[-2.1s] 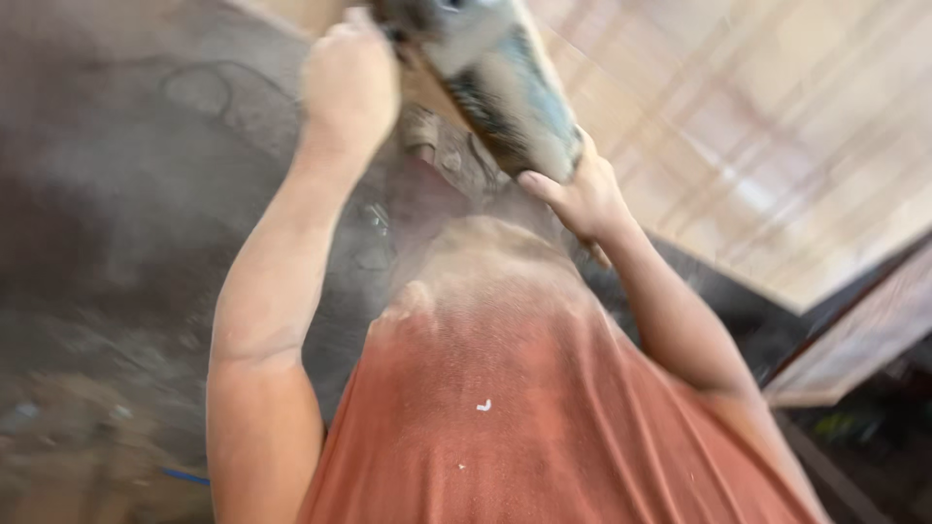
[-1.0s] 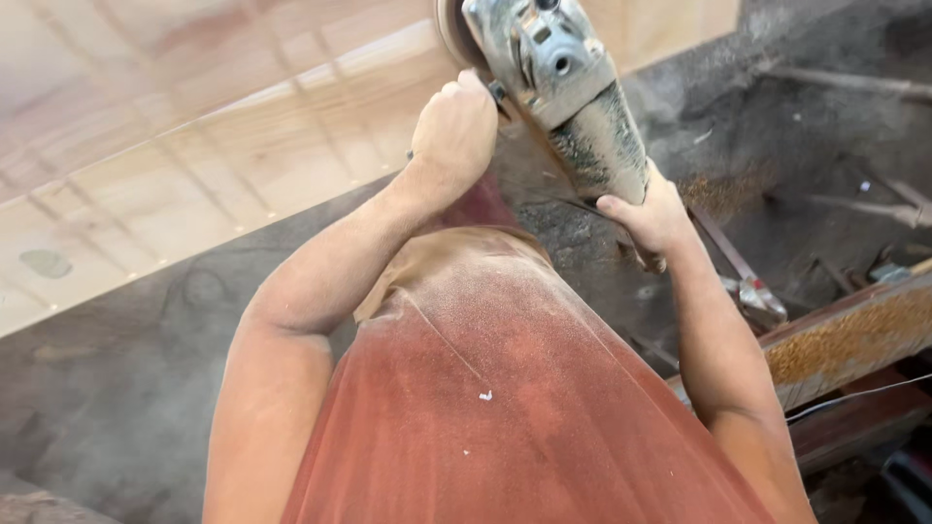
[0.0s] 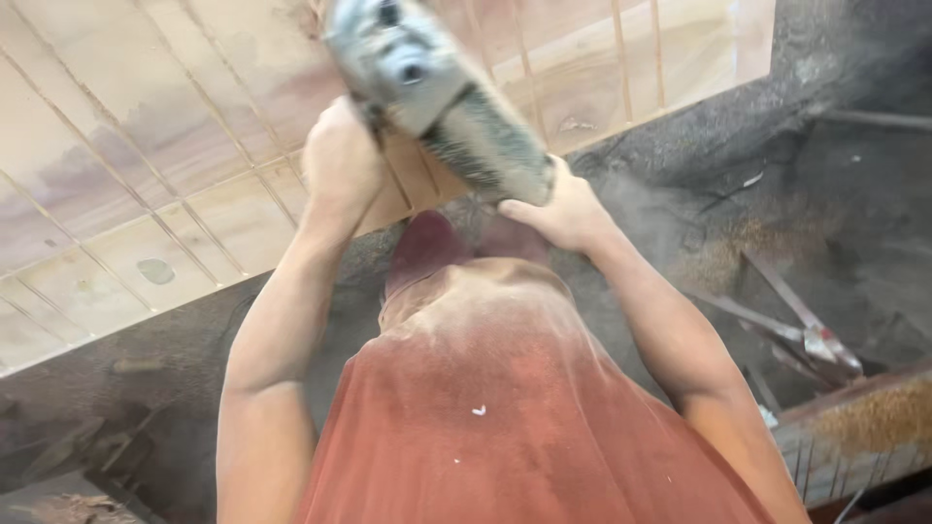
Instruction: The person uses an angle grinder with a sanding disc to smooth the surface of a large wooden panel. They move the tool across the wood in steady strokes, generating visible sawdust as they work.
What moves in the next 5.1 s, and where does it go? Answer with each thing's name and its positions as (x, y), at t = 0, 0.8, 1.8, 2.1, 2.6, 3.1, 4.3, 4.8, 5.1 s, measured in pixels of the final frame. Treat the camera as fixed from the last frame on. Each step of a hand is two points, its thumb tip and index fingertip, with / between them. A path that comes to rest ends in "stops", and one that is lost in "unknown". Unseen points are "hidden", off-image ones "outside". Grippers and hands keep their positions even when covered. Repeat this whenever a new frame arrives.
angle grinder with sanding disc: (451, 114) (753, 43) outside outside outside outside outside (708, 144) outside
left hand: (376, 123)/(365, 116) (646, 18)/(642, 11) outside outside outside outside outside (670, 66)/(666, 62) outside
right hand: (510, 211)/(549, 161) (756, 147)/(771, 123) (691, 55)/(728, 32) (658, 109)/(696, 73) (706, 69)/(730, 59) (708, 106)/(716, 113) (702, 109)/(724, 113) (655, 229)/(661, 228) (695, 49)/(729, 50)

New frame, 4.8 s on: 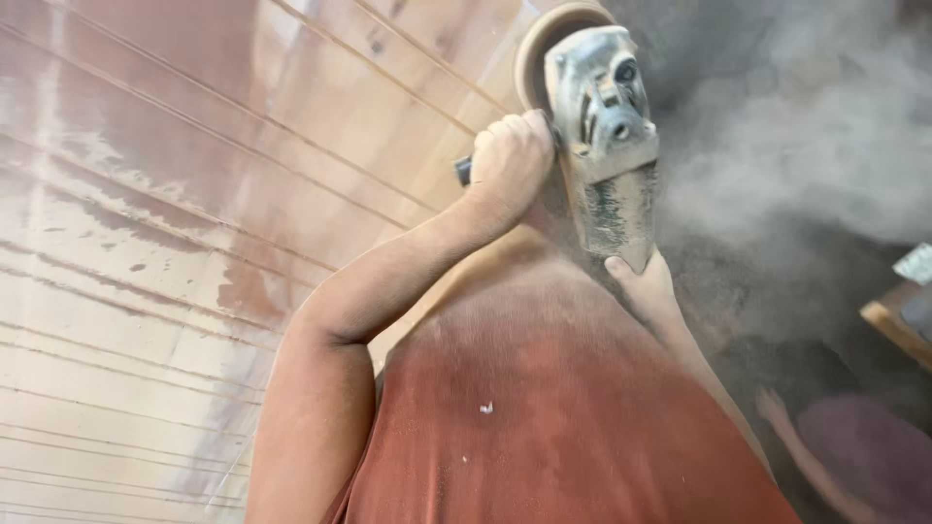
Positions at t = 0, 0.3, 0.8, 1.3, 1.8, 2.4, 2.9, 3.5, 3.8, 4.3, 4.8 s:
angle grinder with sanding disc: (612, 167) (469, 38) (614, 149) (570, 178) (645, 199) (400, 41) (167, 184) outside (181, 74) (108, 302) (170, 69)
left hand: (528, 138)/(521, 139) (354, 8)/(353, 3) (524, 106)/(517, 107) (492, 142)/(489, 141) (568, 154)/(559, 153) (299, 49)/(298, 56) (139, 224)/(123, 222) outside (125, 101)/(133, 105) (125, 342)/(108, 347) (141, 151)/(141, 158)
right hand: (607, 261)/(624, 239) (519, 156)/(567, 103) (612, 247)/(641, 223) (576, 269)/(614, 232) (631, 278)/(653, 249) (457, 164)/(475, 133) (279, 235)/(303, 153) outside (303, 164)/(323, 146) (183, 334)/(191, 264) (288, 120)/(294, 50)

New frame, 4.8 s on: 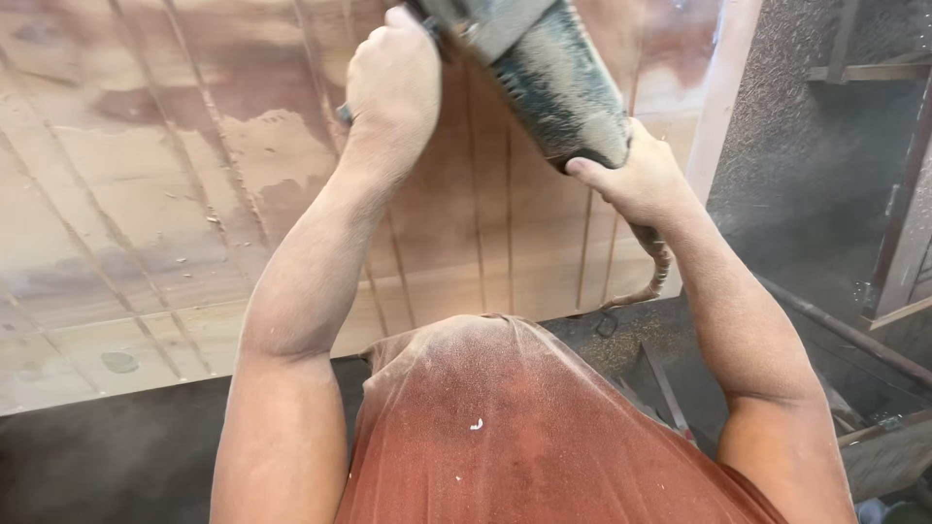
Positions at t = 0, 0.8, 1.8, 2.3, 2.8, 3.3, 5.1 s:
angle grinder with sanding disc: (536, 51) (785, 94) (709, 86) (692, 114) (773, 81) (718, 62) (757, 144)
left hand: (409, 37)/(399, 38) (707, 28)/(699, 36) (646, 8)/outside (619, 61)/(607, 58) (701, 7)/(691, 7) outside (702, 84)/(693, 74)
right hand: (578, 170)/(609, 136) (744, 200)/(745, 198) (692, 203)/(700, 188) (673, 240)/(680, 224) (731, 204)/(727, 197) (708, 188)/(700, 187) (718, 232)/(718, 227)

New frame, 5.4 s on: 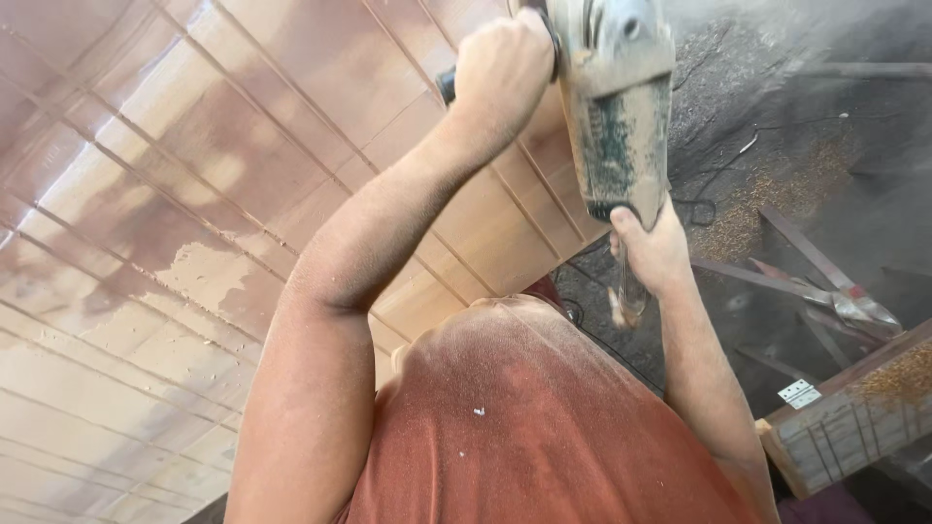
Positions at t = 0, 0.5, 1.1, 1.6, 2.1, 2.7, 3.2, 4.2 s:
angle grinder with sanding disc: (617, 99) (628, 233) (552, 83) (500, 167) (233, 256) (206, 196) (398, 3) (187, 307)
left hand: (533, 49)/(515, 44) (569, 182)/(564, 180) (480, 80)/(472, 81) (418, 140)/(406, 128) (186, 279)/(179, 276) (160, 222)/(140, 219) (292, 18)/(276, 11) (154, 327)/(145, 326)
right hand: (616, 207)/(631, 185) (609, 313)/(614, 293) (570, 196)/(596, 170) (526, 276)/(533, 241) (358, 328)/(354, 272) (313, 278)/(319, 222) (500, 130)/(511, 90) (279, 368)/(291, 318)

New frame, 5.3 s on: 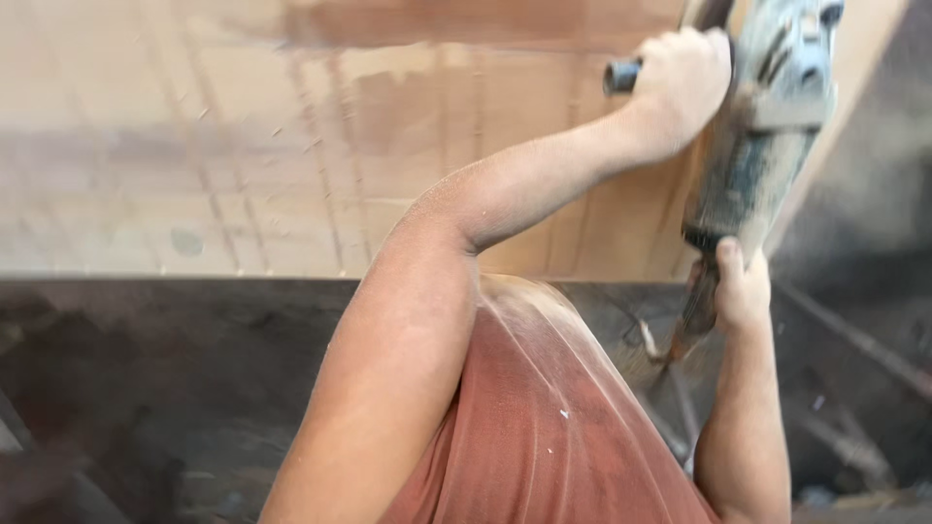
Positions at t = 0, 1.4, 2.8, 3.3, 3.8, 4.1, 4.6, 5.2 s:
angle grinder with sanding disc: (763, 134) (728, 213) (679, 236) (384, 217) (628, 227) (710, 277) (580, 252) (577, 224)
left hand: (704, 61)/(699, 53) (659, 169)/(652, 165) (602, 202)/(594, 196) (315, 233)/(291, 211) (534, 206)/(527, 203) (641, 232)/(634, 231) (508, 241)/(500, 234) (490, 225)/(473, 226)
right hand: (721, 244)/(712, 236) (700, 308)/(703, 295) (666, 325)/(667, 315) (436, 299)/(470, 238) (642, 313)/(655, 290) (687, 351)/(687, 344) (612, 354)/(647, 306) (642, 348)/(640, 304)

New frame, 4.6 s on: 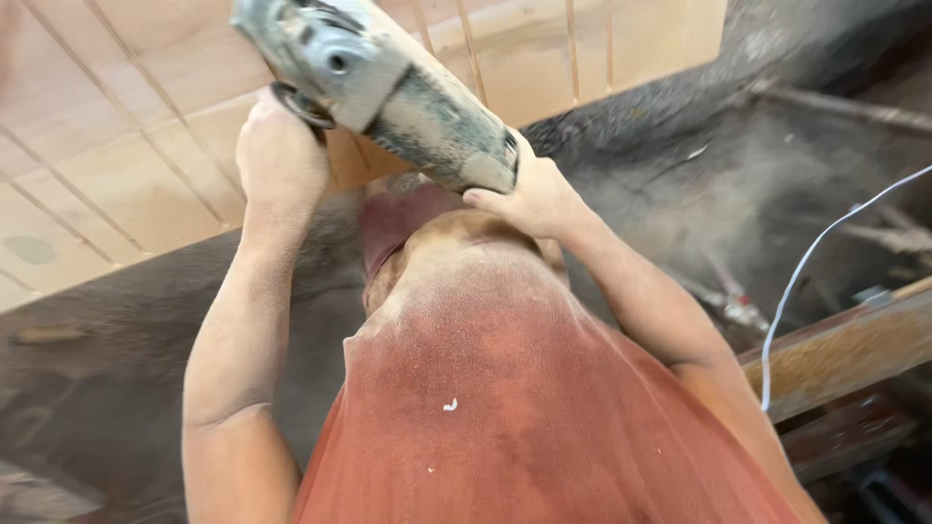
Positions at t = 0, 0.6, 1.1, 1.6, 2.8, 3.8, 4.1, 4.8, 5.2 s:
angle grinder with sanding disc: (390, 99) (326, 60) (484, 41) (527, 6) outside outside outside outside outside
left hand: (306, 123)/(294, 119) (206, 108)/(183, 118) (367, 31)/(357, 13) outside outside unknown
right hand: (472, 201)/(504, 131) (462, 180)/(481, 131) (543, 196)/(564, 123) (554, 148)/(599, 77) (684, 20)/outside outside outside outside (96, 179)/(107, 110)

